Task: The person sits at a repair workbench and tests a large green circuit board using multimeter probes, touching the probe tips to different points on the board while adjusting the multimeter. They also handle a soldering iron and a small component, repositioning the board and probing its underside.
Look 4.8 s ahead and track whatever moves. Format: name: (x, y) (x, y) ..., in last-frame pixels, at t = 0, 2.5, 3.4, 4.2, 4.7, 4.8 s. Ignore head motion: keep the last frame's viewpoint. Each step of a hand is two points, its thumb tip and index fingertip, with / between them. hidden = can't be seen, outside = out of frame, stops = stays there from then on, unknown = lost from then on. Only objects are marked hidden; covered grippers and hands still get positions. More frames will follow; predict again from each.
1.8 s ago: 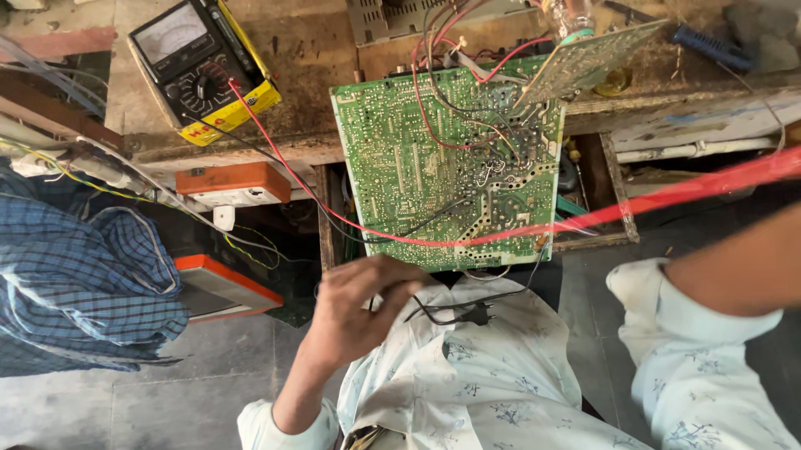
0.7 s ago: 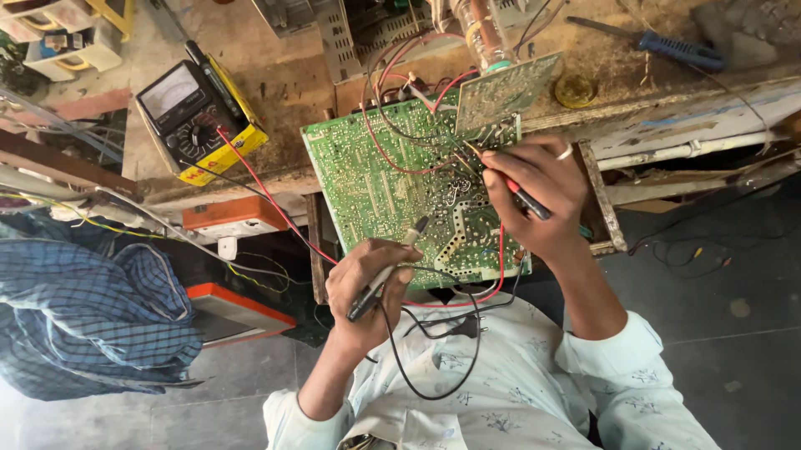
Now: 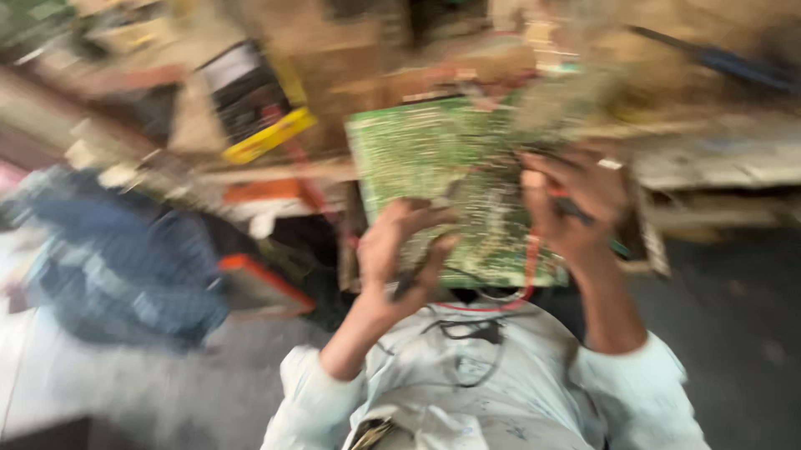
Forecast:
red multimeter probe: (566, 202) (615, 191) (570, 204) (568, 201) (573, 195) (577, 192)
black and grey multimeter probe: (413, 269) hidden (467, 209) (462, 201) (465, 201) (475, 192)
right hand: (533, 172)/(535, 162) (587, 163)/(589, 151) (538, 173)/(546, 160) (536, 169)/(545, 158) (543, 169)/(548, 164) (547, 169)/(549, 163)

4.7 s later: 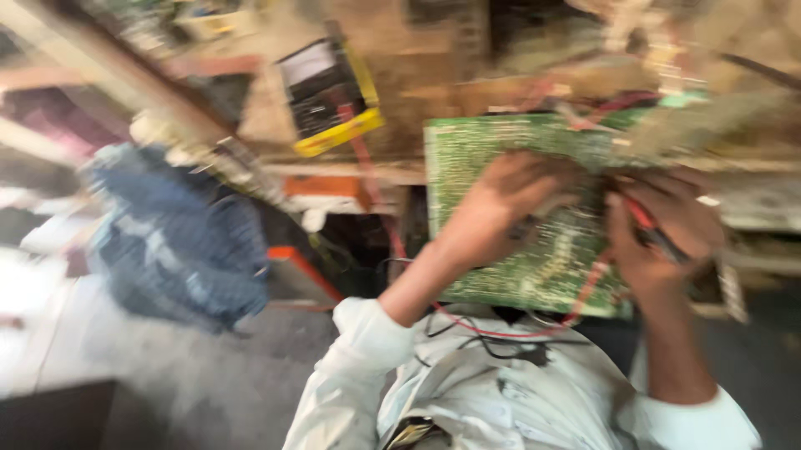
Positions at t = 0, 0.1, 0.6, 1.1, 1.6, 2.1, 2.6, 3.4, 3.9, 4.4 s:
red multimeter probe: (648, 225) (652, 222) (664, 217) (667, 220) (662, 224) (656, 227) (656, 227) (658, 227) (664, 220) (677, 232)
black and grey multimeter probe: (532, 219) (543, 211) (556, 205) (555, 206) (549, 215) (537, 216) (541, 214) (538, 213) (553, 207) (535, 228)
left hand: (544, 214)/(575, 183) (548, 213)/(576, 178) (572, 203)/(584, 170) (575, 203)/(586, 169) (557, 208)/(585, 172) (573, 203)/(582, 175) (563, 207)/(580, 176) (574, 205)/(585, 173) (557, 207)/(585, 168) (560, 218)/(582, 180)
right hand: (616, 194)/(624, 190) (620, 196)/(624, 189) (632, 193)/(636, 187) (634, 194)/(638, 186) (630, 190)/(638, 187) (621, 190)/(632, 181) (621, 191)/(631, 184) (624, 190)/(633, 182) (630, 190)/(634, 185) (638, 194)/(647, 190)

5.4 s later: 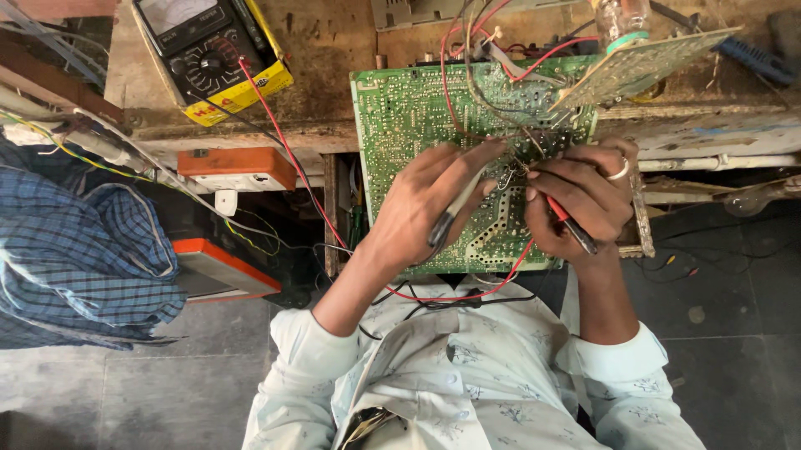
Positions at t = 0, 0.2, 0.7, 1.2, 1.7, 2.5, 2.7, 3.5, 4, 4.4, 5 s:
red multimeter probe: (564, 217) (565, 215) (562, 212) (564, 211) (564, 203) (569, 205) (568, 204) (571, 207) (570, 205) (562, 203) (565, 190)
black and grey multimeter probe: (456, 207) (460, 235) (460, 231) (462, 230) (464, 230) (463, 227) (462, 226) (464, 233) (476, 236) (477, 242) (486, 229)
left hand: (493, 187)/(500, 147) (490, 213)/(493, 170) (486, 203)/(491, 176) (485, 200)/(492, 171) (475, 215)/(488, 171) (478, 213)/(491, 170) (475, 208)/(490, 169) (490, 207)/(497, 175) (488, 211)/(503, 173) (487, 213)/(504, 170) (492, 206)/(511, 161)
right hand: (533, 182)/(533, 177) (535, 180)/(533, 177) (533, 179)/(529, 172) (532, 178)/(528, 172) (534, 171)/(530, 166) (540, 168)/(534, 166) (540, 172)/(534, 167) (539, 173)/(536, 169) (535, 169)/(534, 165) (531, 172)/(525, 165) (534, 157)/(527, 159)

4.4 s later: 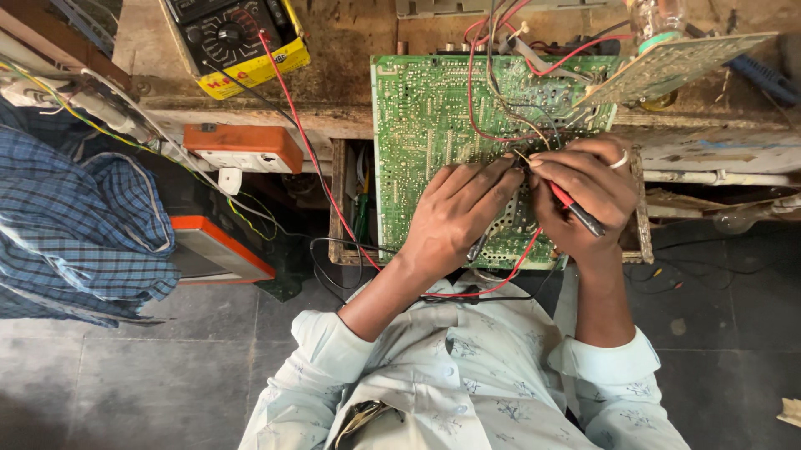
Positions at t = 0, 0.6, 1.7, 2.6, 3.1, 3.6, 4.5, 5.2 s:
red multimeter probe: (569, 204) (574, 191) (577, 203) (599, 216) (579, 211) (584, 202) (587, 201) (578, 339)
black and grey multimeter probe: (483, 238) (490, 226) (483, 238) (475, 230) (475, 233) (483, 222) (484, 222) (451, 306)
left hand: (495, 209)/(515, 167) (498, 204)/(521, 159) (494, 207)/(517, 168) (496, 207)/(512, 169) (498, 201)/(510, 170) (494, 210)/(513, 164) (490, 221)/(516, 164) (475, 291)/(500, 266)
right hand: (540, 171)/(536, 164) (544, 157)/(538, 158) (545, 165)/(546, 160) (558, 176)/(562, 172) (550, 178)/(546, 170) (552, 166)/(550, 167) (554, 165)/(550, 167) (532, 312)/(527, 301)

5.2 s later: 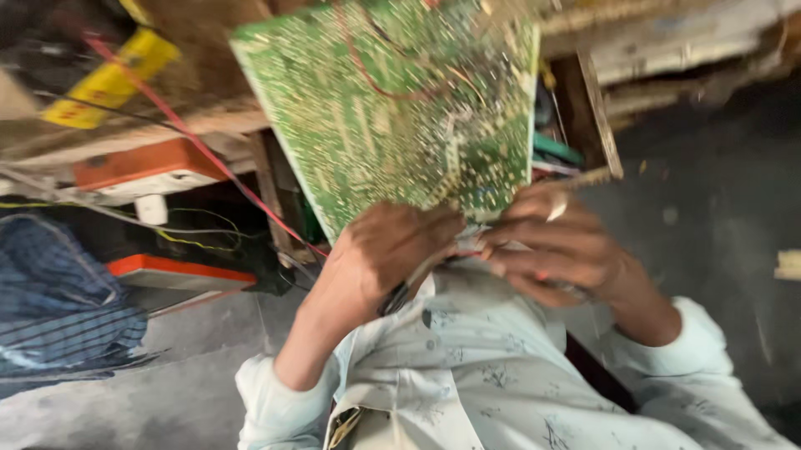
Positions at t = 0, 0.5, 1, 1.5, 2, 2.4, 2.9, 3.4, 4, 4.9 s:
large green circuit board: (407, 106) (407, 106) (408, 114) (392, 124) (376, 131) (361, 142) (361, 150) (355, 155) (347, 131) (373, 157)
red multimeter probe: (551, 280) (514, 340) (519, 264) stops
black and grey multimeter probe: (411, 283) (432, 321) stops
small electronic component: hidden hidden hidden hidden hidden hidden hidden hidden (558, 177) (473, 274)
left hand: (434, 258)/(452, 226) (419, 309)/(452, 290) (422, 270)/(436, 262) (404, 261)/(420, 261) (391, 267)/(396, 274) (347, 289)/(358, 290) (347, 294)/(357, 303) (344, 295)/(354, 297) (376, 258)/(388, 260) (452, 274)/(467, 274)
right hand: (499, 262)/(491, 254) (561, 330)/(513, 321) (618, 167)/(624, 153) (598, 153)/(601, 161) (651, 178)/(644, 182) (564, 162)/(576, 151) (470, 146)/(469, 144) (546, 170)/(549, 172) (567, 180)/(562, 181) (487, 292)/(483, 297)

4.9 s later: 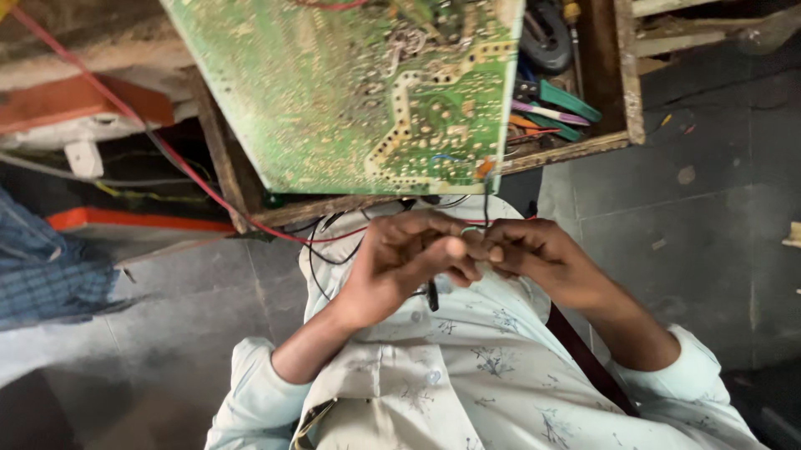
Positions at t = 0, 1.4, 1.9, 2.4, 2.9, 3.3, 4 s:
small electronic component: (476, 240) (476, 234) (473, 232) (470, 252) hidden hidden (447, 205)
left hand: (451, 242)/(468, 242) (468, 259)/(471, 255) (456, 262)/(453, 260) (465, 273)/(451, 270) (470, 276)/(456, 266) (465, 271)/(449, 269) (438, 210)/(458, 241)
right hand: (488, 258)/(484, 262) (495, 227)/(487, 223) (490, 252)/(484, 239) (470, 280)/(477, 267) (468, 280)/(476, 268) (496, 270)/(500, 259) (572, 128)/(575, 118)

